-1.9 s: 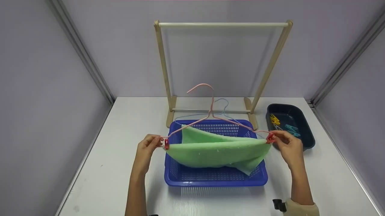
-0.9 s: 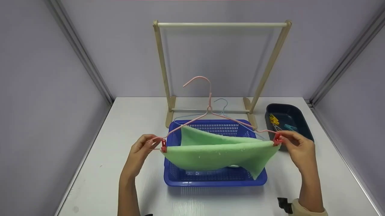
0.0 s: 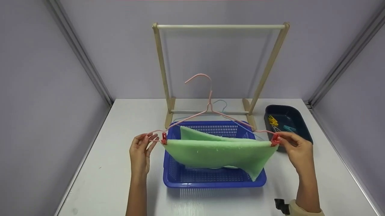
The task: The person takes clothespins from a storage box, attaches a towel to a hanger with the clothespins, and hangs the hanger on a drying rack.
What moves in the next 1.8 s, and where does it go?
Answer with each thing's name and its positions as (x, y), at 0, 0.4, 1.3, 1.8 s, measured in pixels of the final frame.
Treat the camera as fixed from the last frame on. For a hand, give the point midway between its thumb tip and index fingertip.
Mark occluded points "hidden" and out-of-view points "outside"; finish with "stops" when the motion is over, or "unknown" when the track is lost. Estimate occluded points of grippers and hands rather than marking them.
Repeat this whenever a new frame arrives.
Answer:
pink wire hanger: (210, 106) (209, 104) (214, 99) (214, 94)
green towel: (220, 154) (219, 153) (222, 148) (222, 146)
red clothespin: (164, 139) (163, 136) (164, 129) (165, 123)
red clothespin: (275, 140) (275, 138) (281, 135) (281, 132)
left hand: (146, 136) (144, 133) (145, 128) (145, 123)
right hand: (277, 136) (279, 135) (285, 132) (286, 130)

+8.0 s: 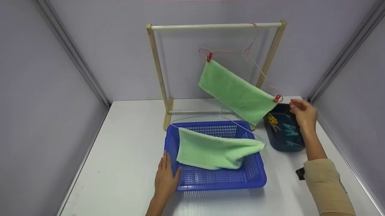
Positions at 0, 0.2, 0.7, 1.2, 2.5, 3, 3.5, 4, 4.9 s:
right hand: (291, 102) (292, 104) (295, 111) (291, 120) unknown

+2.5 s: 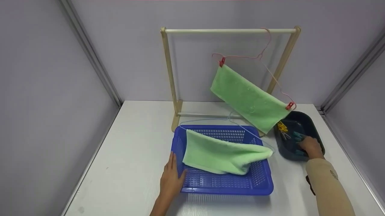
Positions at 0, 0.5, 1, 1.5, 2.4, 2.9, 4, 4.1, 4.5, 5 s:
teal clothespin: hidden hidden hidden hidden (299, 133) (299, 133) (288, 148) (287, 148) (283, 148) (283, 148)
left hand: (179, 162) (179, 161) (179, 162) (179, 161) (179, 161) (179, 162) (179, 161) (179, 161) (179, 161) (175, 140)

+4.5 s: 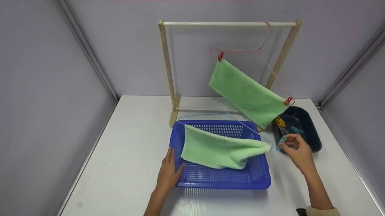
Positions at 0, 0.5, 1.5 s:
left hand: (177, 156) (174, 136) (182, 118)

